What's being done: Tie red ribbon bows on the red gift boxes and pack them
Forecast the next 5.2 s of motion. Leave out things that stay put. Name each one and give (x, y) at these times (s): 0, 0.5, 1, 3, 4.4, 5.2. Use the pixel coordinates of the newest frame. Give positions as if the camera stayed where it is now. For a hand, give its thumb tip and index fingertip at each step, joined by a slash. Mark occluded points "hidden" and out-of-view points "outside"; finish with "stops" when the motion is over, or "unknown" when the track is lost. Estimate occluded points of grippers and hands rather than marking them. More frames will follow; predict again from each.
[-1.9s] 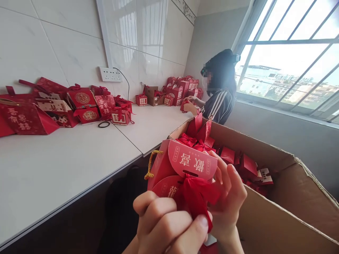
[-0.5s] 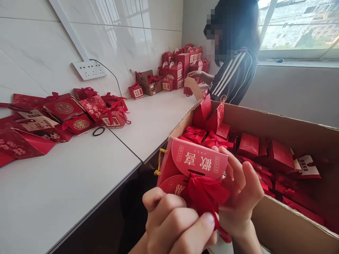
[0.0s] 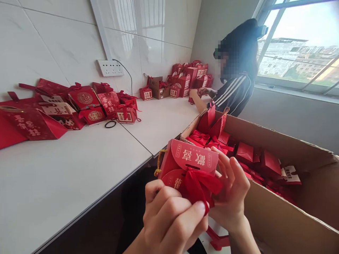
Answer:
red gift box with gold rope handles: (188, 171) (253, 178) (291, 153) hidden hidden hidden
red gift box with red cord handles and bow: (126, 114) (126, 114) (126, 114) hidden (73, 148) (67, 149)
left hand: (192, 195)/(197, 199) (188, 149)/(187, 150) (210, 159)/(212, 154) unknown
right hand: (190, 194)/(233, 161) (278, 178)/(239, 173) (294, 163)/(326, 147) unknown

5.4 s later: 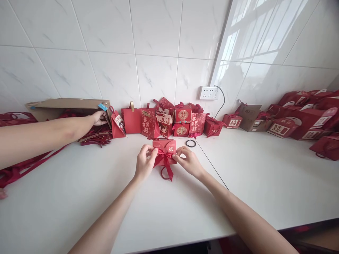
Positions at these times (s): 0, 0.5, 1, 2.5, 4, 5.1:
left hand: (157, 149)/(154, 155) (159, 151)/(156, 155) (158, 153)/(157, 157) (159, 152)/(156, 157) (160, 151)/(156, 156) (167, 154)/(158, 146)
right hand: (173, 154)/(178, 160) (178, 149)/(181, 155) (177, 150)/(180, 156) (178, 148)/(181, 154) (179, 147)/(182, 153) (163, 168)/(156, 166)

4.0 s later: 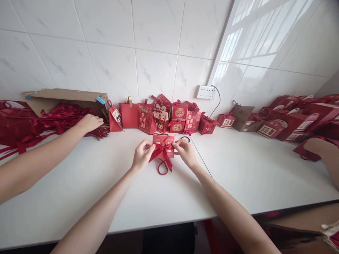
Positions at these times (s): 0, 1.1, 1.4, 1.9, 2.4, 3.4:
red gift box with red cord handles and bow: (163, 147) (161, 149) (161, 149) (160, 150) (133, 135) (159, 152)
left hand: (155, 146)/(151, 151) (161, 149)/(154, 141) (161, 149)/(154, 142) (163, 151)/(154, 143) (123, 130)/(126, 128) (158, 151)/(150, 143)
right hand: (173, 143)/(176, 149) (158, 162)/(151, 160) (157, 162)/(154, 163) (157, 170)/(155, 172) (184, 141)/(182, 144) (175, 150)/(174, 154)

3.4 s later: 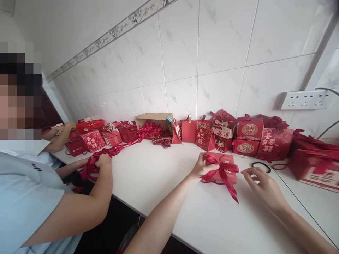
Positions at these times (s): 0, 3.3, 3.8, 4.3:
left hand: (220, 167)/(210, 156) (221, 169)/(211, 157) (221, 163)/(214, 156) (218, 160)/(211, 154)

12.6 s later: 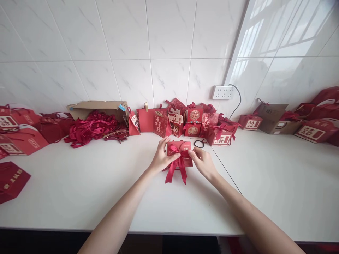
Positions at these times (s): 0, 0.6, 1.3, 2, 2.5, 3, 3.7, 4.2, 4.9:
left hand: (179, 154)/(172, 139) (180, 153)/(173, 146) (173, 149)/(171, 149) (175, 151)/(174, 152) (174, 151)/(170, 150) (173, 149)/(167, 156) (170, 149)/(166, 157) stops
right hand: (188, 148)/(196, 159) (186, 155)/(192, 162) (190, 149)/(196, 157) (192, 151)/(198, 159) (190, 148)/(196, 157) (190, 146)/(196, 155) (192, 146)/(194, 153) (189, 149)/(195, 157) (194, 148)/(197, 154)

